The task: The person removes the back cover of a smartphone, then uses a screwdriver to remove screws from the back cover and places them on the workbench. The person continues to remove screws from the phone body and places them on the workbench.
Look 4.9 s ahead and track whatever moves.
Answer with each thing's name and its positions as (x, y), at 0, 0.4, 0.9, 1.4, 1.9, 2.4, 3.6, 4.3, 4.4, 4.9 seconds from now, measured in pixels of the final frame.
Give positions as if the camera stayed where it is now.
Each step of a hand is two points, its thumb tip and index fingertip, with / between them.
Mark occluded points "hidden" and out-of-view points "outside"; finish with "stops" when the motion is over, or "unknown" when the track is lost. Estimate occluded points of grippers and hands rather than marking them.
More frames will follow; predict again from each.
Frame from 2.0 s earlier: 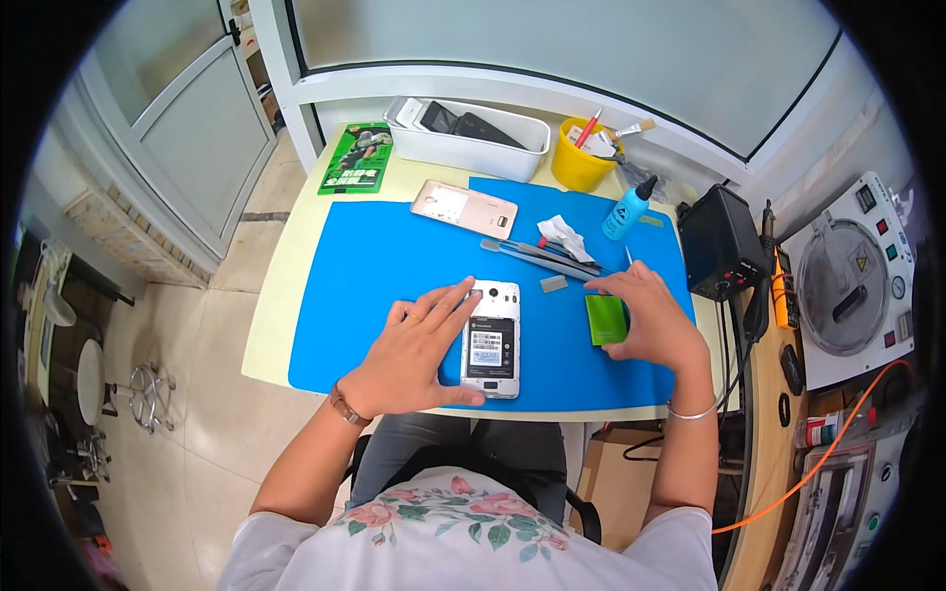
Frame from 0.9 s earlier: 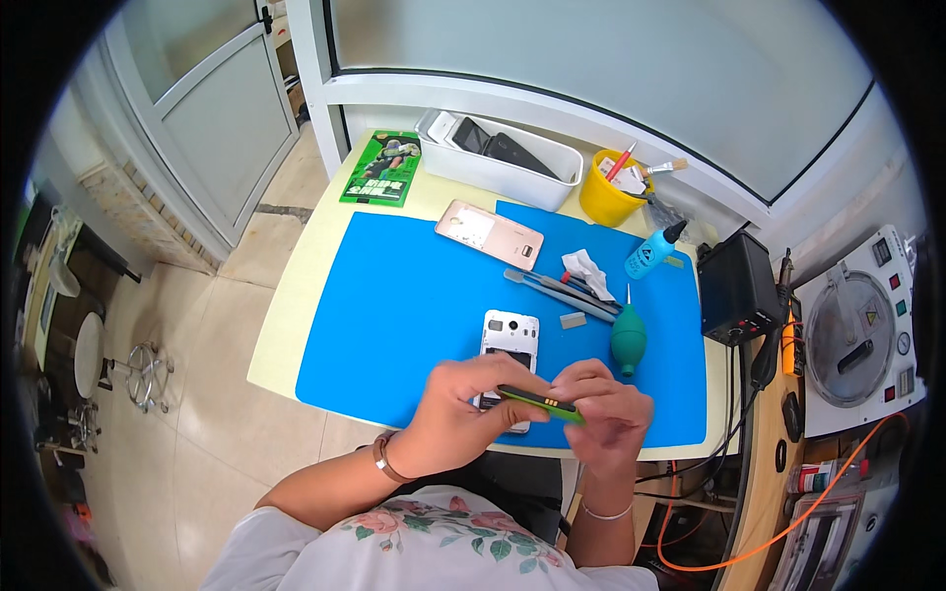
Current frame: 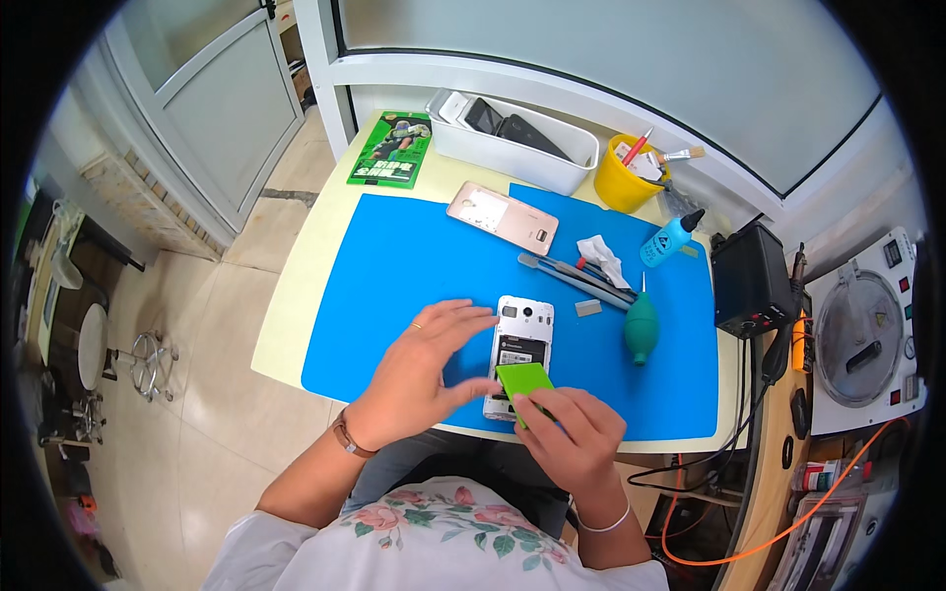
green phone battery: (528, 392) (517, 382) (518, 384) (517, 387) (516, 377) (531, 351) (529, 359) stops
white smartphone body: (519, 358) (516, 355) (518, 352) (517, 350) (519, 352) (533, 344) (529, 349) stops
left hand: (490, 385)/(495, 329) (498, 422)/(498, 331) (490, 418)/(507, 338) (484, 418)/(504, 339) (492, 418)/(498, 328) (498, 417)/(506, 340) (500, 407)/(506, 338) (495, 421)/(525, 306) stops
right hand: (523, 418)/(521, 405) (512, 412)/(506, 381) (514, 427)/(508, 403) (520, 426)/(507, 371) (512, 413)/(512, 376) (521, 383)/(524, 356) (514, 401)/(547, 310) (547, 411)/(538, 307) (545, 411)/(537, 309) (535, 415)/(537, 306)

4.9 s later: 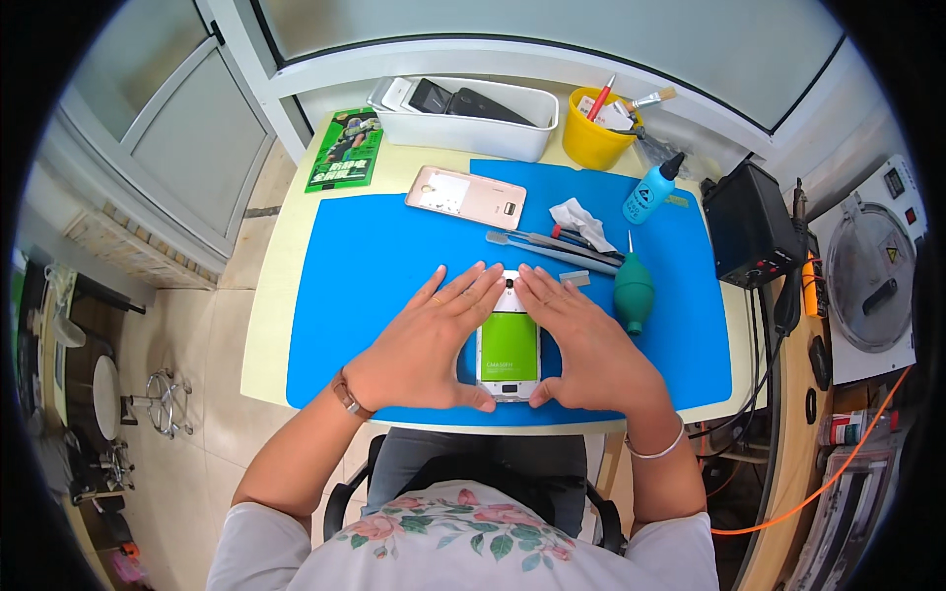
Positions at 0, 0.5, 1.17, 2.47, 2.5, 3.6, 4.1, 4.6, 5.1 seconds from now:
rose-gold phone back cover: (466, 197) (466, 197) (466, 197) (466, 197) (466, 197) (473, 187) (479, 190) (477, 218) (480, 234)
gray screwdriver with red cap: (585, 244) (585, 244) (585, 244) (673, 190) (672, 192) (584, 206) (584, 215) (580, 210) (530, 225)
left hand: (494, 409)/(504, 283) (493, 402)/(511, 280) (492, 395)/(499, 277) (563, 320)/(566, 257) (563, 321)/(567, 258) (450, 229)/(444, 172) (431, 224)/(432, 213) (417, 237)/(418, 237) (424, 267)/(423, 261)
right hand: (533, 401)/(518, 286) (525, 397)/(519, 277) (596, 246)/(590, 232) (693, 175)/(684, 176) (692, 177)/(684, 178) (575, 195)/(605, 185) (574, 205)/(605, 193) (569, 209)/(607, 193) (529, 238)/(553, 220)

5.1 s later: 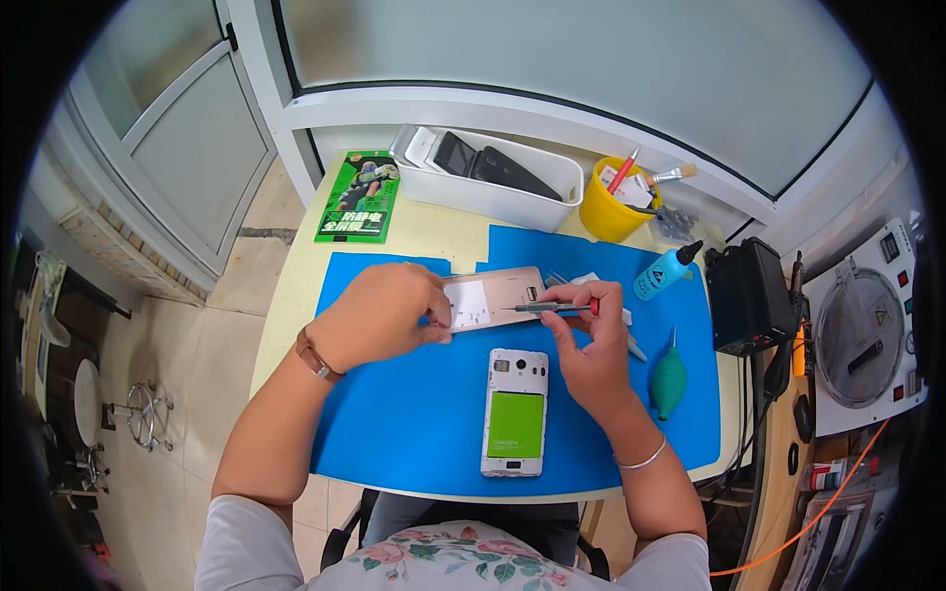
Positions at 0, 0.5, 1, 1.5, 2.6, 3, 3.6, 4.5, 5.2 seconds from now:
gray screwdriver with red cap: (551, 307) (554, 304) (553, 300) (502, 232) (575, 306) (571, 309) (567, 312) (595, 321) (592, 325)
left hand: (439, 335)/(438, 329) (417, 257)/(418, 251) (435, 256)/(442, 245) (425, 250)/(430, 245) (518, 344)/(526, 314) (511, 338)/(523, 315) (502, 337)/(507, 324) stops
right hand: (546, 315)/(573, 302) (548, 312)/(576, 300) (550, 304)/(578, 292) (497, 236)/(519, 219) (585, 295)/(614, 287) (581, 302)/(609, 294) (580, 305)/(609, 296) (578, 332)/(642, 317) (574, 340)/(638, 323)

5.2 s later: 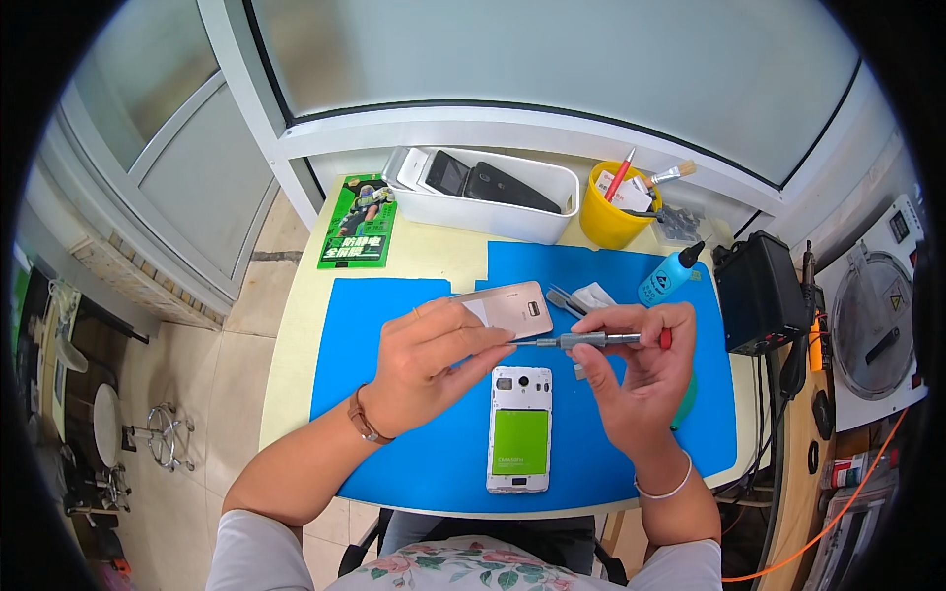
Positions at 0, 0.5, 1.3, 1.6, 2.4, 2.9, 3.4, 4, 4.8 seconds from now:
gray screwdriver with red cap: (590, 340) (618, 338) (592, 347) (591, 347) (587, 345) (576, 352) (580, 348) stops
left hand: (502, 356)/(508, 339) (502, 392)/(502, 369) (501, 394)/(498, 374) (498, 402)/(501, 374) (496, 415)/(498, 377) (494, 429)/(501, 378) stops
right hand: (572, 355)/(637, 335) (604, 346)/(653, 331) (577, 356)/(610, 339) (575, 359)/(607, 343) (555, 352)/(583, 337) (549, 359)/(582, 339) (553, 356)/(581, 340) (547, 347)/(582, 325) (546, 356)/(583, 330)

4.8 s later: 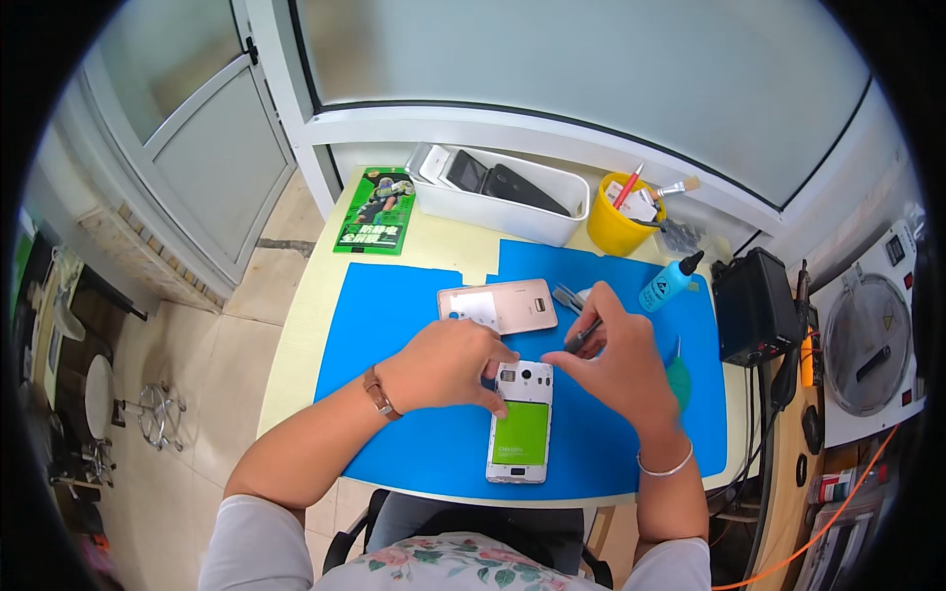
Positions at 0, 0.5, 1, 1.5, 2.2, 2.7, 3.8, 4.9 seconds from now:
gray screwdriver with red cap: (581, 338) (616, 327) (572, 301) (501, 250) (503, 251) (576, 301) (578, 335) (585, 350)
left hand: (495, 414)/(507, 365) (491, 395)/(501, 362) (442, 280)/(440, 276) (434, 274)/(430, 271) (436, 279)/(431, 272) (488, 303)/(493, 289) (508, 313)/(516, 314) (501, 305)/(513, 322)
right hand: (551, 350)/(588, 325) (606, 319)/(645, 314) (578, 296)/(605, 295) (499, 246)/(521, 238) (502, 245)/(523, 238) (549, 304)/(608, 304) (542, 345)/(606, 348) (548, 361)/(616, 367)

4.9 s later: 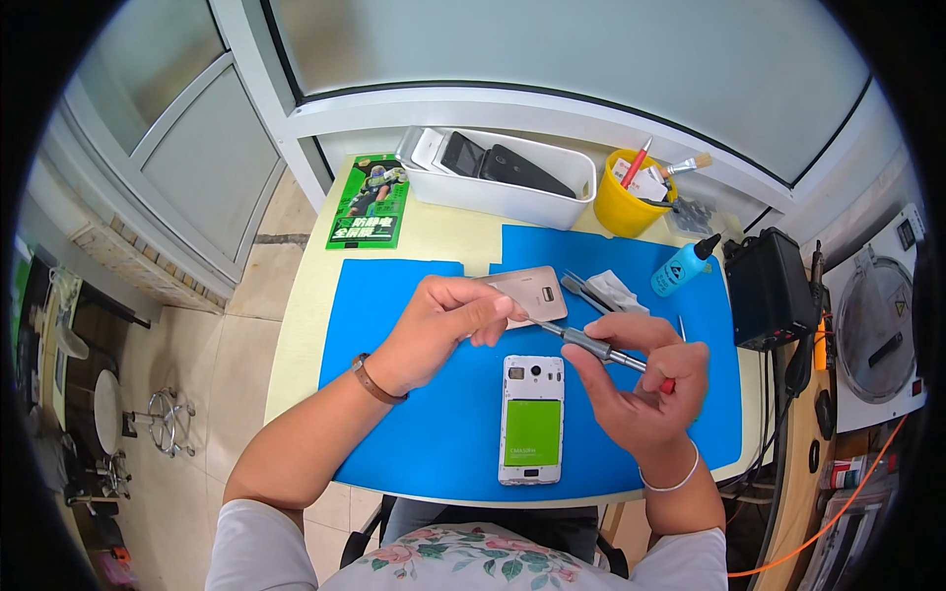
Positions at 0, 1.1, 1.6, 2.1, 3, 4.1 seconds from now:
gray screwdriver with red cap: (599, 350) (599, 364) (599, 367) (599, 366) (600, 357) (560, 349)
left hand: (505, 302)/(519, 318) (504, 305)/(529, 323) (502, 306)/(528, 324) (503, 308)/(526, 325) (504, 303)/(530, 325) (500, 377)/(503, 357)
right hand: (558, 363)/(632, 369) (551, 381)/(635, 388) (552, 386)/(635, 392) (552, 386)/(636, 390) (559, 372)/(635, 376) (536, 364)/(572, 355)

